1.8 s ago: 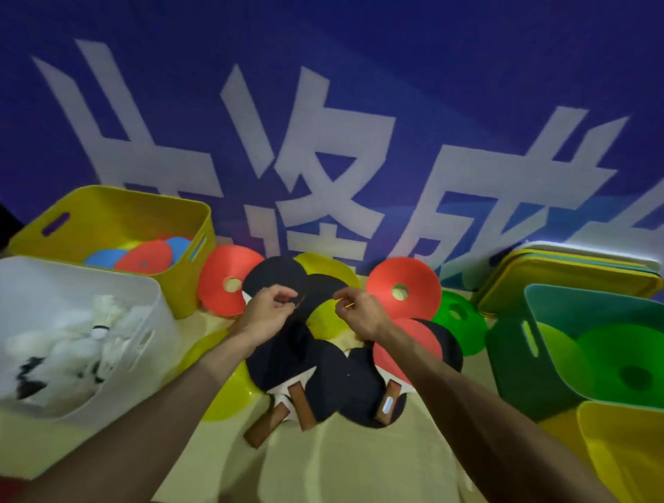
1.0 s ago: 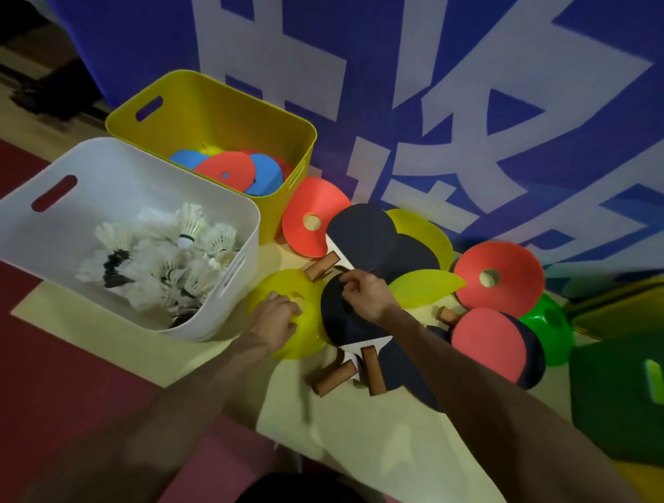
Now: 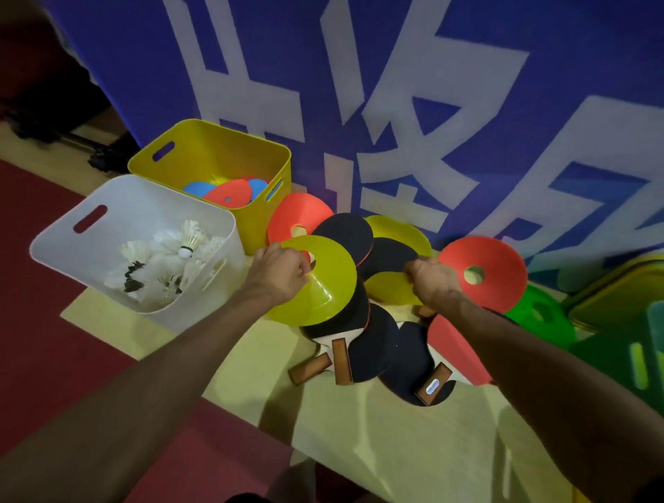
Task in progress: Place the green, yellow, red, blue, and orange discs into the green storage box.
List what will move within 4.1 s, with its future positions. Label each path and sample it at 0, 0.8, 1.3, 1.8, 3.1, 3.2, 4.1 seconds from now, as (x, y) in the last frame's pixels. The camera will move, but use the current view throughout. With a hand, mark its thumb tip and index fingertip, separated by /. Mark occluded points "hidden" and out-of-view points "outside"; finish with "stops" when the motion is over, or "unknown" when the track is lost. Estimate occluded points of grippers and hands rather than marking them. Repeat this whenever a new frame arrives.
yellow disc: (309, 280) (587, 257) outside outside hidden hidden hidden
yellow disc: (396, 287) outside outside (659, 388) outside stops
left hand: (309, 269)/(311, 264) (587, 248)/(586, 238) outside outside (457, 259)/(457, 245) (460, 255)/(458, 238) (460, 261)/(459, 248)
right hand: (424, 277)/(409, 272) outside outside outside (548, 291)/(542, 285) (543, 294)/(542, 288) (527, 315)/(534, 311)

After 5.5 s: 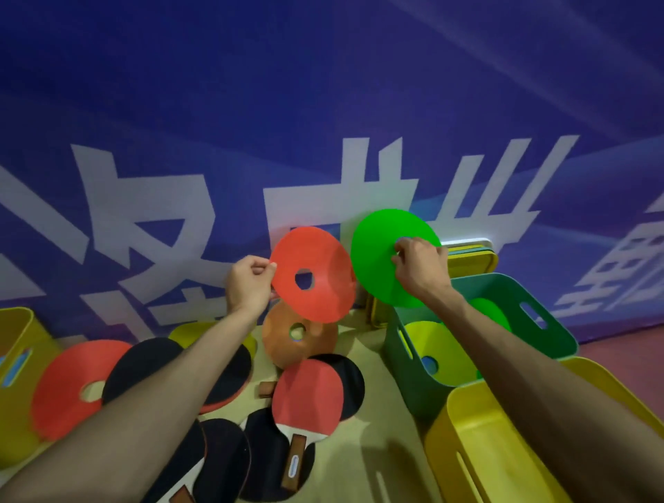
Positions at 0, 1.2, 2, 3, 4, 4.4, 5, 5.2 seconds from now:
red disc: (312, 274) (440, 346) stops
green disc: (395, 257) (483, 334) stops
orange disc: (299, 334) (299, 334) (299, 334) (299, 327) (203, 330) (135, 330) (139, 342) (137, 325)
yellow disc: (202, 333) (202, 333) (202, 333) (202, 333) (202, 333) (202, 333) (205, 327) (211, 322)
left hand: (274, 263)/(272, 267) (373, 294)/(376, 287) (259, 322)/(257, 318) (269, 322)/(263, 316) (166, 308)/(165, 306) (85, 341)/(83, 337) (86, 356)/(88, 351) (81, 342)/(81, 336)
right hand: (397, 254)/(397, 247) (457, 281)/(446, 281) (331, 301)/(331, 303) (337, 309)/(339, 311) (288, 311)/(284, 306) (243, 315)/(243, 316) (227, 321)/(227, 321) (235, 307)/(232, 311)

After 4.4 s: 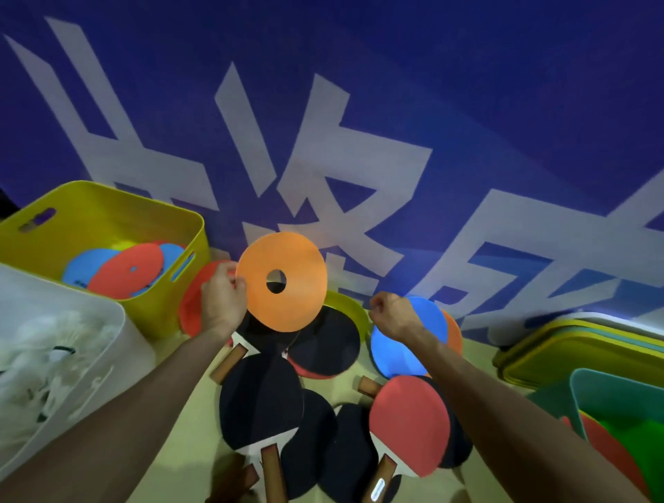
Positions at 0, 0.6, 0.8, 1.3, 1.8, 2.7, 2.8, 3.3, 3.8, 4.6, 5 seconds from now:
orange disc: (280, 281) (276, 291) (282, 276) (337, 244) (552, 328) (613, 470) stops
yellow disc: (350, 309) (334, 301) (346, 302) (423, 284) outside outside outside hidden hidden hidden hidden
red disc with orange underside: (200, 301) (200, 301) (200, 301) (200, 301) (200, 301) (200, 301) (200, 301) (200, 301) (200, 301) (212, 303) (190, 316)
left hand: (241, 276)/(239, 269) (234, 285)/(235, 280) (236, 273)/(237, 266) (279, 251)/(279, 242) (521, 323)/(507, 313) (593, 415)/(597, 409) (553, 398)/(564, 393) (338, 341)/(346, 336) (220, 327)/(223, 323) (187, 319)/(195, 327) (164, 333)/(168, 347)
right hand: (378, 308)/(374, 307) (353, 301)/(350, 299) (370, 294)/(364, 295) (467, 268)/(457, 253) outside outside outside (433, 345)/(425, 343) (301, 303)/(302, 301) (297, 307)/(296, 307) (312, 310)/(310, 306)

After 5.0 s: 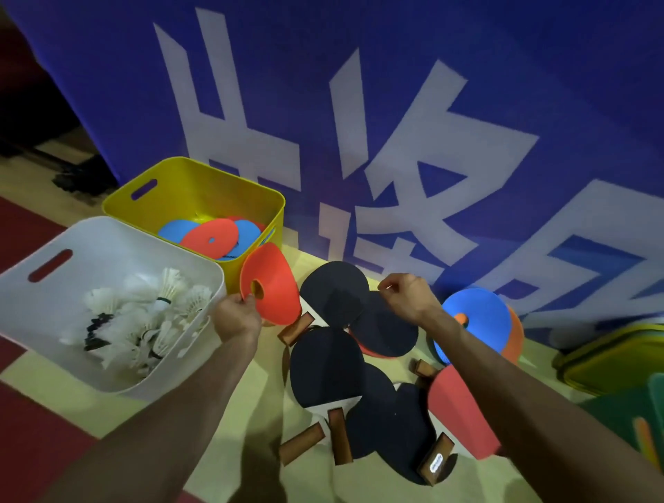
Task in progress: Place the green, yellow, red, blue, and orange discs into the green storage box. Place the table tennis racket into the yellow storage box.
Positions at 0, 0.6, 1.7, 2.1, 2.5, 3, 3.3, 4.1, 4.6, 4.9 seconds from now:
red disc with orange underside: (270, 284) (378, 283) (412, 291) (438, 276) (517, 272) outside outside outside hidden hidden
nested blue, orange and green discs: (476, 327) (476, 327) (460, 334) (501, 319) (580, 319) outside outside (647, 424) outside outside
left hand: (253, 295)/(256, 307) (355, 305)/(359, 302) (397, 308)/(393, 301) (412, 294)/(408, 287) (478, 293)/(478, 293) outside/(660, 393) outside outside (573, 376)/(596, 383) (470, 333)/(482, 334)
right hand: (386, 288)/(382, 285) (501, 347)/(492, 346) (491, 324)/(495, 323) (551, 317)/(544, 303) outside outside outside outside outside/(661, 432) (544, 376)/(539, 360)

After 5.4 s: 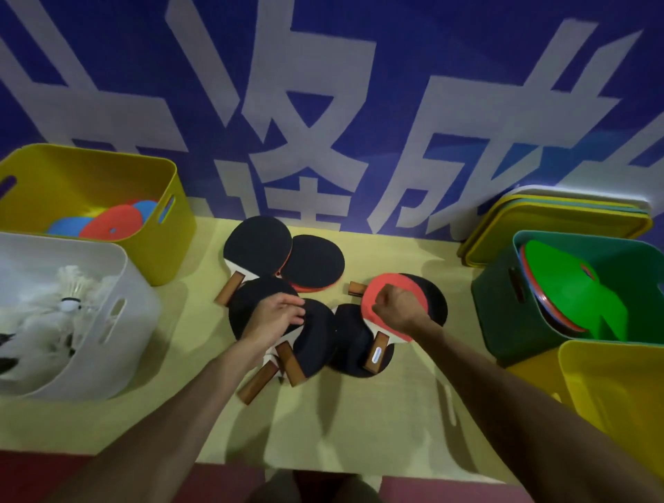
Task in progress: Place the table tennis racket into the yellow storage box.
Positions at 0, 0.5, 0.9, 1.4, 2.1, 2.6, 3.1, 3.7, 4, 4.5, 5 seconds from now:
red-faced table tennis racket: (394, 306) (394, 306) (395, 308) (380, 280) (434, 234) (645, 229) (643, 339) (648, 391) (640, 423) (610, 424) (605, 432)
black-faced table tennis racket: (259, 306) (265, 314) (266, 318) (280, 304) (369, 251) (608, 305) outside (642, 448) (596, 458) (594, 455) (578, 394)
left hand: (293, 310)/(303, 307) (294, 358)/(290, 372) (312, 339)/(309, 348) (320, 328)/(313, 332) (409, 317)/(399, 308) (586, 370)/(571, 342) (634, 430)/(625, 408) (601, 427)/(591, 410) (582, 418)/(575, 404) (586, 396)/(593, 397) (606, 385)/(614, 384)
right hand: (377, 303)/(381, 305) (359, 345)/(388, 342) (370, 360)/(389, 356) (382, 326)/(400, 327) (492, 287)/(490, 290) outside outside outside outside outside outside/(656, 415)

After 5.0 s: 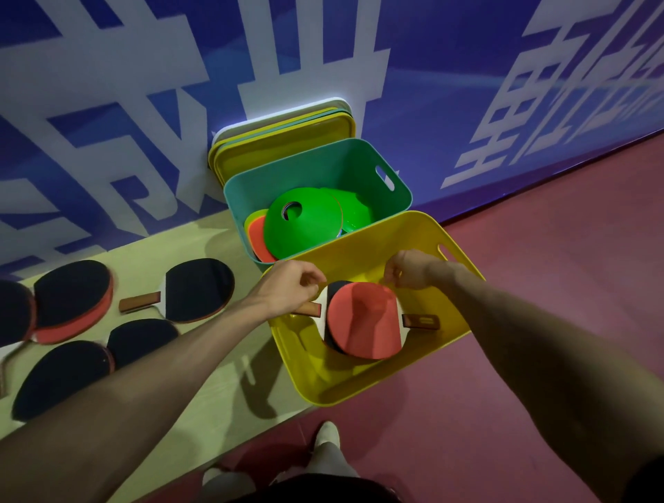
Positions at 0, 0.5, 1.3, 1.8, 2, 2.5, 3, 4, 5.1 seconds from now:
black-faced table tennis racket: (60, 378) (60, 378) (60, 378) (79, 383) (80, 384) outside (24, 222) (388, 323) (344, 331)
black-faced table tennis racket: (141, 340) (141, 340) (141, 340) (145, 352) (151, 350) (82, 346) (115, 205) (403, 202) (370, 317)
left hand: (315, 284)/(326, 280) (207, 249)/(216, 235) (26, 425)/(29, 404) (42, 459)/(31, 448) (40, 460)/(37, 458) (2, 447)/outside (39, 320)/(18, 295) (324, 312)/(329, 304) (292, 263)/(296, 265)
right hand: (397, 278)/(390, 282) (263, 236)/(262, 238) (87, 358)/(94, 350) (149, 359)/(180, 331) (152, 355)/(185, 339) (97, 328)/(102, 315) (147, 201)/(149, 193) (449, 215)/(452, 207) (390, 274)/(385, 272)

